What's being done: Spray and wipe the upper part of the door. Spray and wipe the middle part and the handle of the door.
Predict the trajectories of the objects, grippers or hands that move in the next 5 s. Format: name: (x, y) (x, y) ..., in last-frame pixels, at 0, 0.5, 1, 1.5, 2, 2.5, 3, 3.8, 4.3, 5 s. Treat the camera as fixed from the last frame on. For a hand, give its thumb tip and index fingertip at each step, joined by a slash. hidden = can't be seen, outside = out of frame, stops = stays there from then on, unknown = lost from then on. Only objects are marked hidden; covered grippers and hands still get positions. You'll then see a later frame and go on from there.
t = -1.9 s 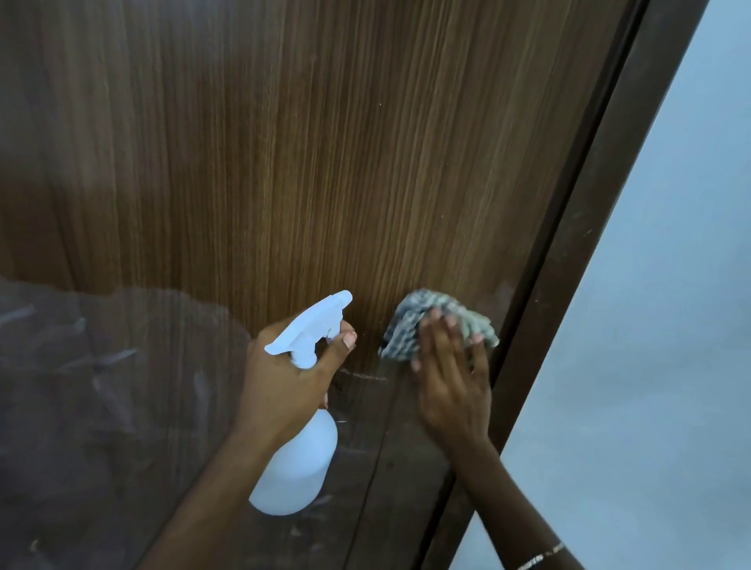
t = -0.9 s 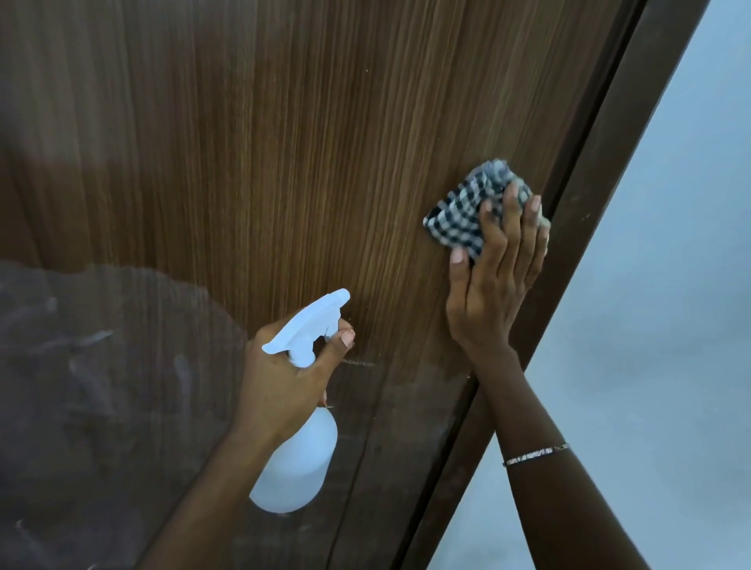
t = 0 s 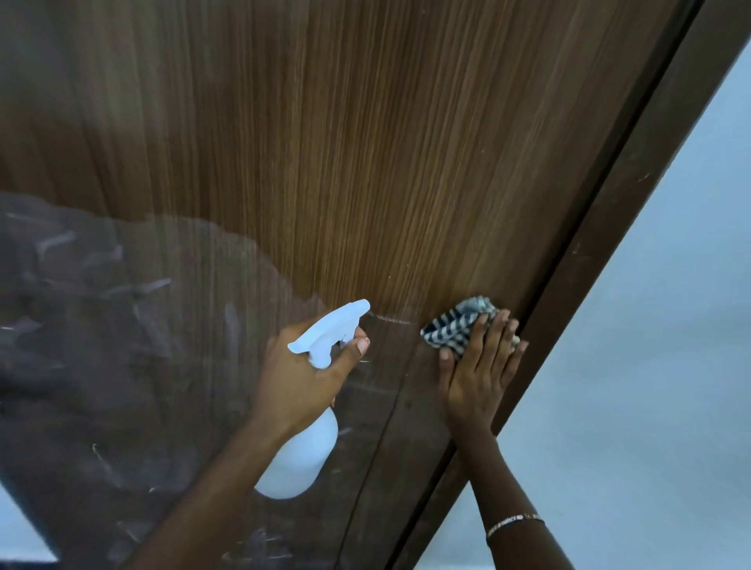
white spray bottle: (306, 418) (281, 444) (277, 431) (247, 432) (156, 434) (60, 423) (33, 400) outside outside outside
black and white checkered cloth: (467, 327) (390, 308) (503, 316) (436, 314) (267, 305) (292, 283) (320, 274) (235, 270) (22, 212) outside
left hand: (363, 344)/(352, 326) (337, 368)/(331, 344) (319, 356)/(304, 335) (279, 354)/(266, 340) (180, 339)/(182, 336) (101, 334)/(98, 341) (69, 316)/(74, 313) outside outside outside
right hand: (452, 342)/(491, 311) (369, 325)/(398, 289) (483, 329)/(527, 323) (413, 331)/(441, 298) (241, 328)/(229, 291) (269, 292)/(284, 251) (306, 287)/(324, 248) (217, 284)/(227, 243) (9, 243)/outside outside

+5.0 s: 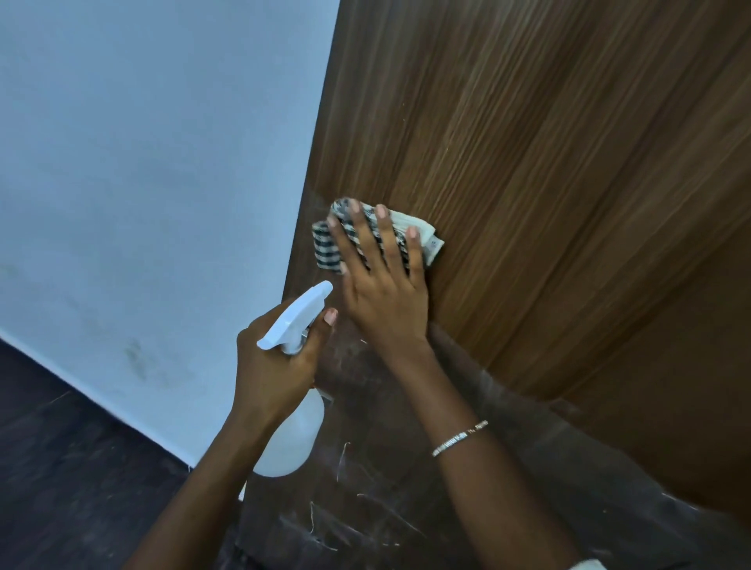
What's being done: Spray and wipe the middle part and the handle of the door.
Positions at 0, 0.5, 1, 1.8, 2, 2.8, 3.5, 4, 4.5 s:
white spray bottle: (291, 394) (239, 389) (218, 389) (219, 390) (221, 392) (225, 395) (234, 401) (247, 414) (244, 437)
black and white checkered cloth: (374, 237) (385, 224) (317, 286) (358, 328) (312, 299) (296, 291) (344, 258) (361, 346) (345, 368)
left hand: (326, 315)/(304, 298) (274, 303)/(260, 289) (252, 302)/(237, 287) (248, 310)/(236, 299) (248, 312)/(235, 302) (254, 319)/(238, 305) (263, 327)/(248, 310) (283, 339)/(268, 322) (279, 361)/(263, 340)
right hand: (352, 260)/(348, 215) (354, 238)/(360, 191) (294, 308)/(283, 268) (338, 346)/(323, 315) (290, 317)/(274, 288) (279, 312)/(262, 282) (318, 279)/(312, 243) (359, 367)/(334, 334) (337, 389)/(316, 361)

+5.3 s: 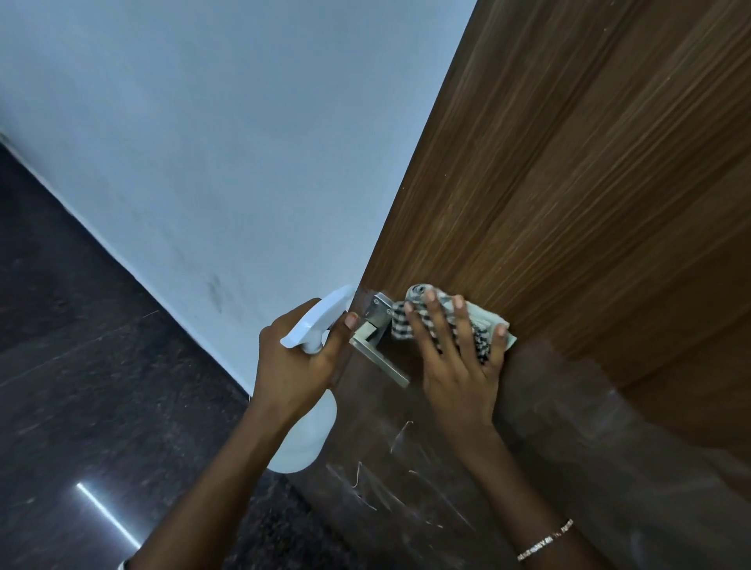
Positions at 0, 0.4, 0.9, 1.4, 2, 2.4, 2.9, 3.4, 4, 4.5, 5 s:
white spray bottle: (306, 393) (312, 384) (334, 394) (336, 435) (382, 482) (411, 517) (463, 544) (487, 568) outside outside outside
black and white checkered cloth: (451, 323) (393, 264) (500, 302) (412, 366) (644, 311) (468, 409) (578, 401) outside outside (602, 530) (727, 511)
left hand: (347, 319)/(334, 299) (352, 311)/(338, 291) (378, 326)/(362, 302) (379, 354)/(368, 333) (437, 394)/(399, 351) (471, 423)/(434, 389) (521, 454)/(485, 416) (539, 474)/(505, 438) (624, 540)/(600, 507) (673, 566)/(670, 540) outside/(699, 557)
right hand: (433, 337)/(417, 304) (373, 290)/(363, 250) (468, 316)/(463, 281) (397, 384)/(383, 354) (581, 320)/(613, 279) (481, 438)/(446, 398) (560, 423)/(547, 381) (722, 393)/outside (701, 466)/(722, 431) (613, 560)/(571, 517) (679, 514)/(698, 486)

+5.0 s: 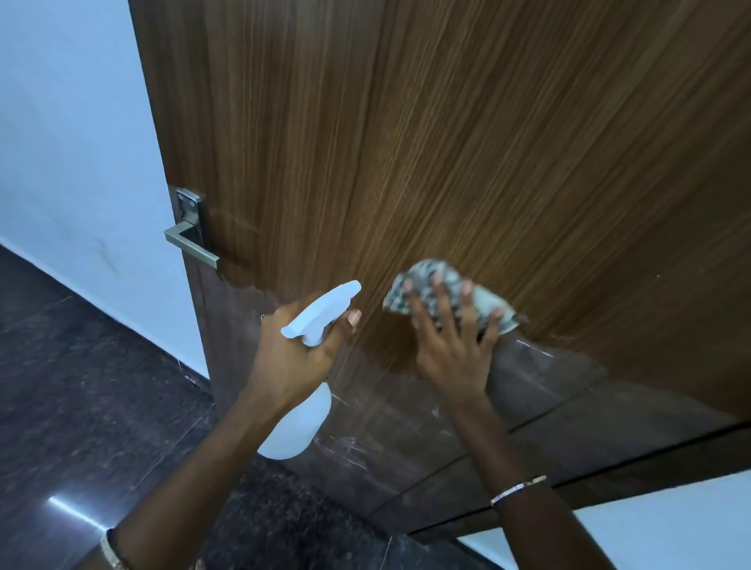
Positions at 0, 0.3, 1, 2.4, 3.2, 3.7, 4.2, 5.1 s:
white spray bottle: (303, 383) (311, 390) (347, 400) (394, 419) (462, 438) (475, 442) (462, 467) (433, 480)
black and white checkered cloth: (448, 300) (425, 361) (450, 400) (490, 395) (579, 396) outside (629, 438) (544, 400)
left hand: (354, 319)/(343, 295) (370, 324)/(362, 300) (411, 340)/(406, 324) (461, 366)/(459, 342) (533, 395)/(534, 379) (550, 402)/(546, 382) (533, 431)/(535, 409) (490, 441)/(499, 425)
right hand: (428, 317)/(417, 282) (433, 381)/(401, 349) (447, 422)/(424, 390) (460, 410)/(489, 378) (544, 395)/(583, 383) (724, 383)/outside (600, 441)/(640, 435) (507, 402)/(522, 377)

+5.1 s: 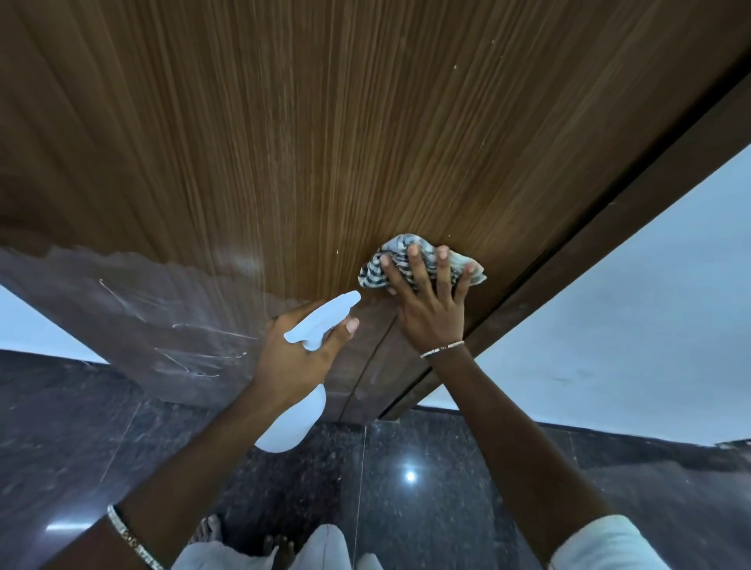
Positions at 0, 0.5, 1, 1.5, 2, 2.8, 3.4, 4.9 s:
white spray bottle: (300, 384) (297, 390) (279, 383) (262, 387) (175, 396) outside outside outside
black and white checkered cloth: (419, 266) (392, 291) (433, 316) (340, 266) (403, 278) (224, 215) outside outside
left hand: (355, 325)/(357, 306) (352, 324)/(353, 300) (332, 317)/(328, 300) (312, 315)/(310, 299) (219, 309)/(214, 292) outside outside outside
right hand: (390, 281)/(389, 249) (396, 313)/(360, 289) (442, 331)/(406, 315) (335, 293)/(301, 267) (393, 298)/(374, 267) (211, 244)/(186, 201) outside outside

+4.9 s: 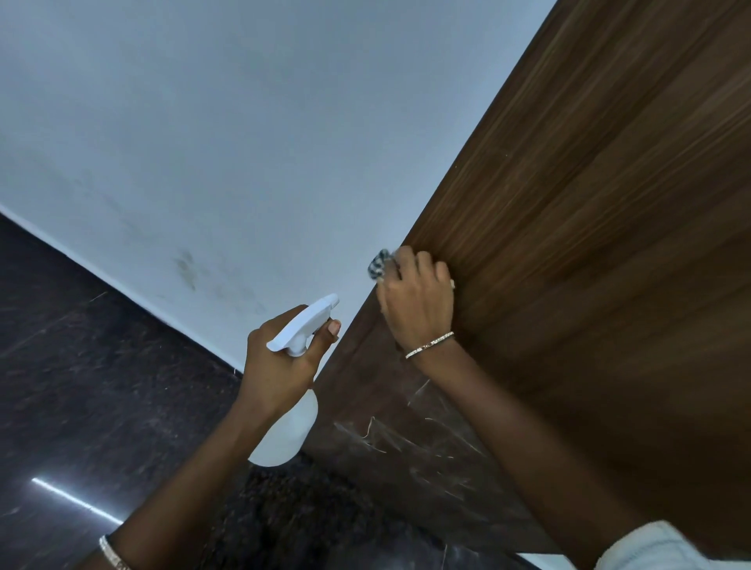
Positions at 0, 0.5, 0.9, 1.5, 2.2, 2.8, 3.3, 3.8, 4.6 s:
white spray bottle: (290, 391) (291, 361) (290, 331) (279, 297) (241, 307) (265, 315) (273, 316) (263, 312) (305, 344)
black and white checkered cloth: (392, 266) (390, 269) (386, 268) (388, 270) (363, 298) (370, 332) (372, 327) (381, 335) (424, 331)
left hand: (333, 326)/(321, 310) (337, 297)/(324, 288) (339, 276)/(330, 273) (338, 254)/(334, 247) (307, 271)/(311, 265) (327, 287)/(329, 283) (346, 294)/(313, 321) (321, 286)/(322, 282) (363, 318)/(362, 308)
right hand: (398, 271)/(398, 274) (371, 285)/(402, 279) (373, 272)/(402, 272) (384, 266)/(393, 275) (355, 298)/(372, 298) (356, 346)/(386, 332) (347, 323)/(376, 328) (360, 335)/(387, 334) (378, 330)/(412, 333)

